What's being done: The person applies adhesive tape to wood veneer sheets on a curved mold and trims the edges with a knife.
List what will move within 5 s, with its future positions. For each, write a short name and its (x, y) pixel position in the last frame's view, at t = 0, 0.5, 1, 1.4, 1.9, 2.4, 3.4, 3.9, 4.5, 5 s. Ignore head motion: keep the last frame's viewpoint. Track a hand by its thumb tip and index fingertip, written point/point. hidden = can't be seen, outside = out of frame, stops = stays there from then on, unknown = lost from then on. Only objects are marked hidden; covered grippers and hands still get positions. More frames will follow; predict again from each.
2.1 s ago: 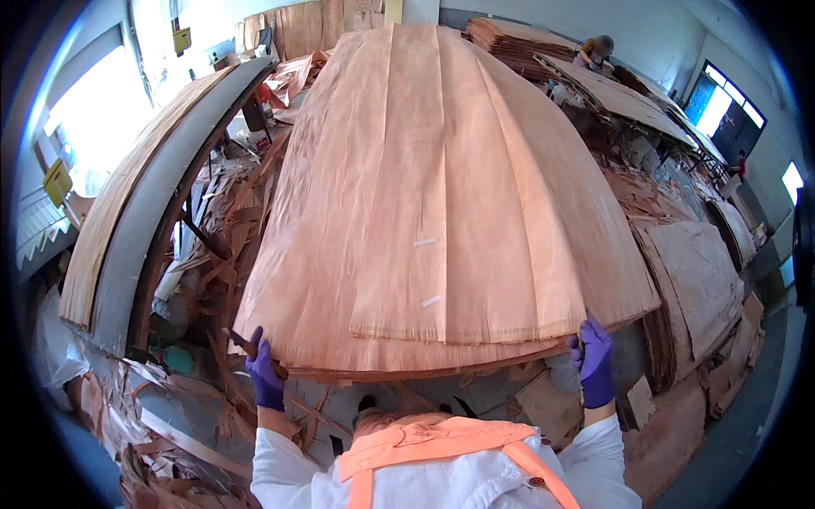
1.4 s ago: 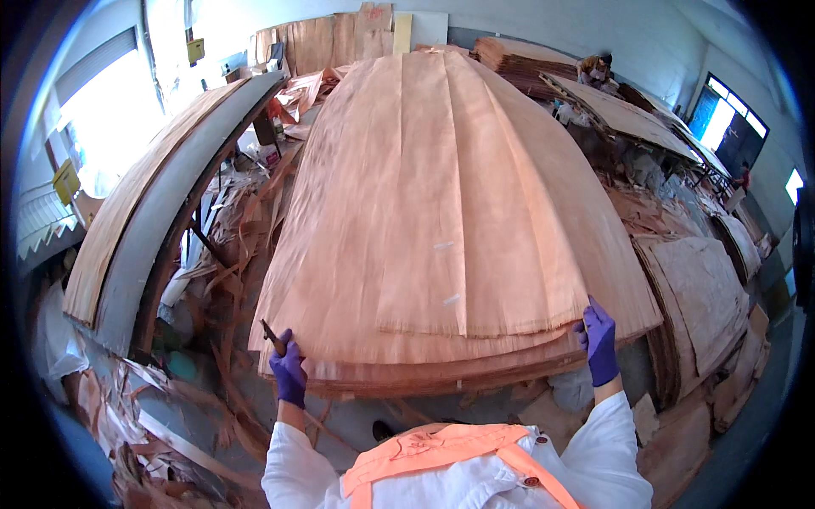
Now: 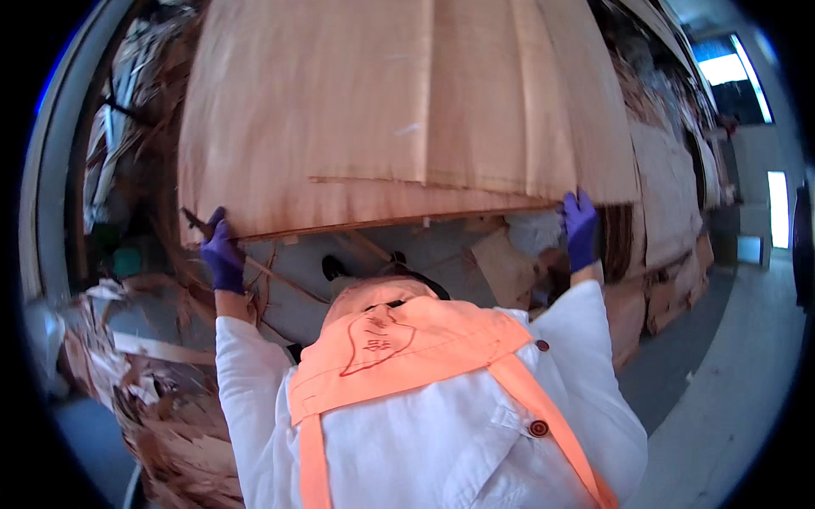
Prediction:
large wood veneer sheet: (382, 102) (415, 110) (419, 107) (409, 110) (415, 36) (428, 22) (494, 50) hidden hidden hidden
wooden-handled knife: (199, 224) (195, 227) (192, 223) (202, 225) (373, 219) (372, 219) (354, 218) (363, 214) (373, 218) (328, 303)
long bamboo stick: hidden hidden hidden hidden (569, 223) (558, 212) (582, 217) (637, 168) (602, 27) (577, 3)
white perforated tape strip: hidden hidden hidden hidden (320, 242) (322, 239) (300, 240) (307, 231) (320, 240) (296, 315)
left hand: (224, 227)/(220, 213) (218, 224)/(216, 209) (218, 220)/(215, 203) (220, 224)/(221, 211) (355, 227)/(364, 193) (353, 219)/(362, 193) (329, 225)/(342, 193) (333, 220)/(347, 191) (352, 224)/(361, 196) (340, 286)/(338, 261)
right hand: (567, 195)/(568, 187) (568, 196)/(569, 189) (567, 197)/(568, 190) (570, 204)/(569, 198) (563, 244)/(563, 243) (554, 216)/(547, 221) (575, 242)/(568, 242) (595, 288)/(598, 285) (613, 203)/(608, 201) (619, 182)/(614, 186)

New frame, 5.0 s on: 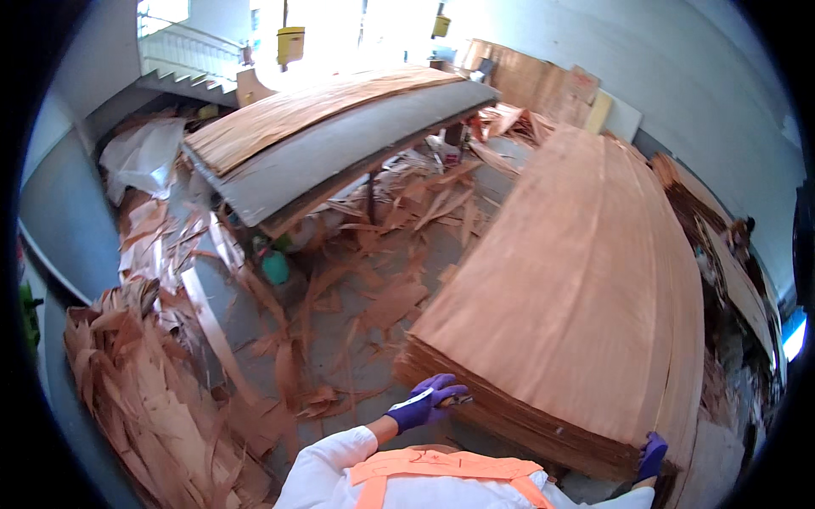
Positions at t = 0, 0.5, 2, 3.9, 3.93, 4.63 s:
wooden-handled knife: (451, 401) (302, 350) (198, 177) (233, 139) stops
long bamboo stick: (667, 293) (592, 231) (253, 132) stops
white perforated tape strip: (410, 401) (293, 363) (183, 182) (238, 151) stops
left hand: (451, 405)/(466, 389) (304, 356)/(306, 344) (191, 175)/(196, 170) (243, 153)/(247, 159) (243, 152)/(247, 158) (233, 168)/(241, 166)
right hand: (654, 431)/(649, 436) (579, 340)/(576, 343) (234, 153)/(239, 147) stops

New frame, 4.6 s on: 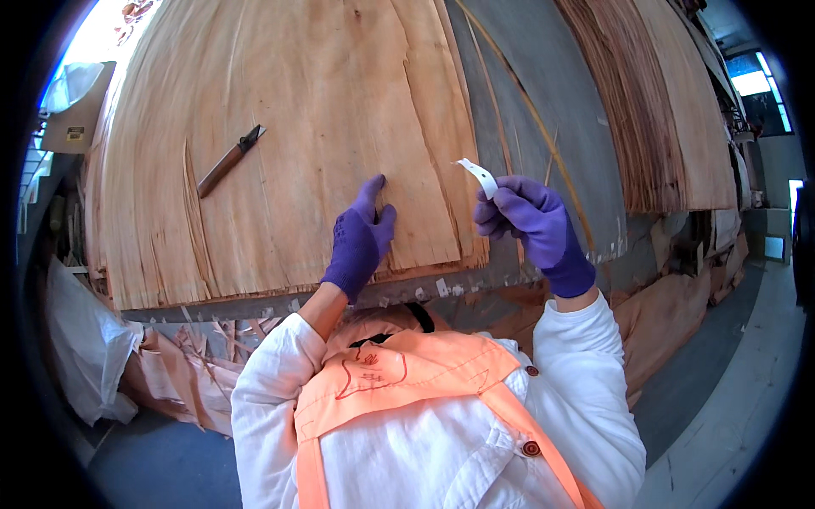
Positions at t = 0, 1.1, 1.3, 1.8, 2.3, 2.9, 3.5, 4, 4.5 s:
white perforated tape strip: (480, 176) (382, 169) (392, 182) (397, 182) (392, 180) (434, 153) (418, 204) (391, 230) (411, 209)
left hand: (391, 211)/(381, 183) (375, 207)/(368, 167) (372, 207)/(367, 161) (370, 204)/(369, 160) (370, 201)/(370, 161) (369, 203)/(371, 161) (401, 277)/(399, 246) (393, 275)/(398, 247) (391, 273)/(384, 248)
right hand: (503, 193)/(485, 193) (418, 189)/(414, 201) (423, 195)/(422, 207) (472, 167)/(466, 160) (408, 196)/(412, 162) (450, 162)/(446, 142) (437, 220)/(436, 198) (409, 244)/(410, 228) (423, 227)/(427, 214)

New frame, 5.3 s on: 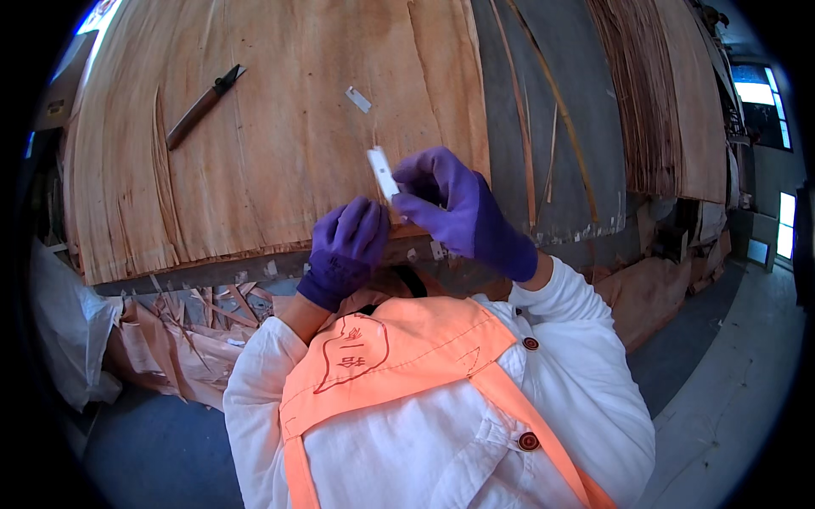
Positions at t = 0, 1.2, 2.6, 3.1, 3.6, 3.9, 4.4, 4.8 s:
white perforated tape strip: (383, 173) (378, 180) (499, 158) (493, 159) (493, 159) (492, 160) (464, 182) (446, 186)
left hand: (375, 231)/(383, 212) (385, 233)/(387, 203) (405, 213)/(428, 187) (407, 214)/(430, 189) (431, 159)/(468, 137) stops
right hand: (401, 199)/(403, 177) (403, 206)/(401, 182) (479, 171)/(496, 155) (474, 171)/(490, 156) (473, 172)/(489, 156) (472, 174)/(488, 158) (469, 179)/(471, 180) (455, 167)/(466, 176)

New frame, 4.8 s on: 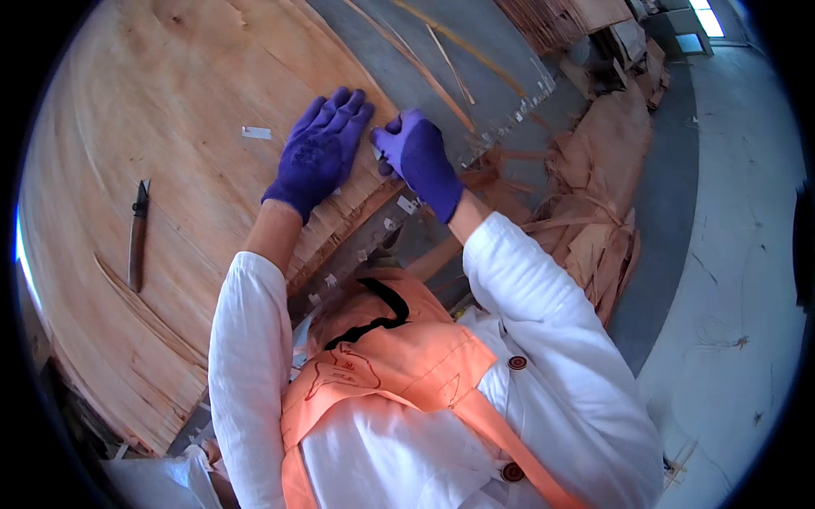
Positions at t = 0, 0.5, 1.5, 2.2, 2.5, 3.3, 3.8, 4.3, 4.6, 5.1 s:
white perforated tape strip: hidden hidden hidden hidden hidden hidden outside (554, 33) outside hidden
left hand: (354, 135)/(369, 103) (358, 131)/(371, 100) (373, 127)/(362, 101) (385, 147)/(367, 104) (399, 154)/(386, 114) outside outside (416, 4)/(407, 0) (284, 103)/(244, 96) (215, 71)/(188, 61)
right hand: (376, 130)/(391, 131) (377, 130)/(402, 125) (386, 142)/(376, 139) outside unknown

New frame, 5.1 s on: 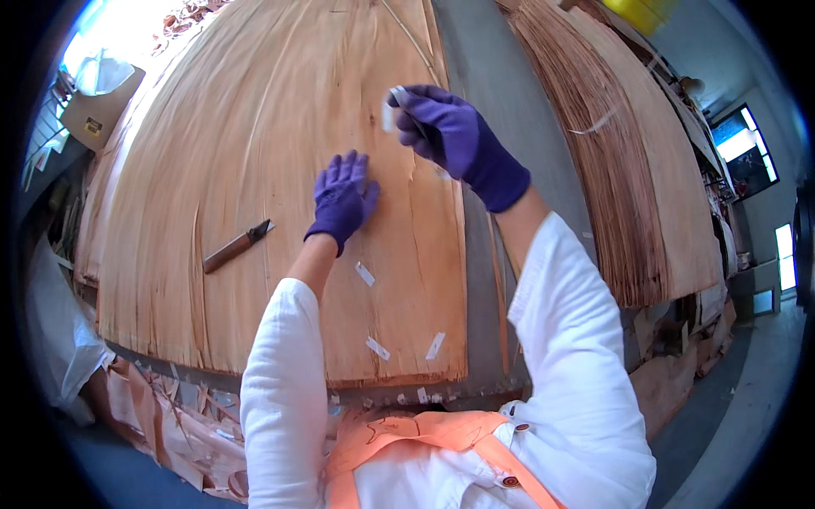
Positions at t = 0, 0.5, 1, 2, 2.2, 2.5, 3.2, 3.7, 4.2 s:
white perforated tape strip: (396, 102) (384, 155) (430, 146) (439, 184) (436, 184) (480, 171) (425, 234) (433, 249) (471, 209)
left hand: (374, 190)/(363, 161) (370, 170)/(366, 148) (366, 169)/(368, 148) (412, 201)/(415, 172) (408, 204)/(416, 175) (411, 204)/(419, 174) (424, 263)/(411, 237) (428, 263)/(420, 234) (428, 270)/(422, 242)
right hand: (413, 102)/(400, 110) (402, 170)/(400, 178) (442, 147)/(447, 150) (434, 184)/(432, 194) (432, 187)/(435, 194) (475, 176)/(477, 179) (427, 234)/(419, 200) (442, 251)/(448, 242) (484, 210)/(484, 214)

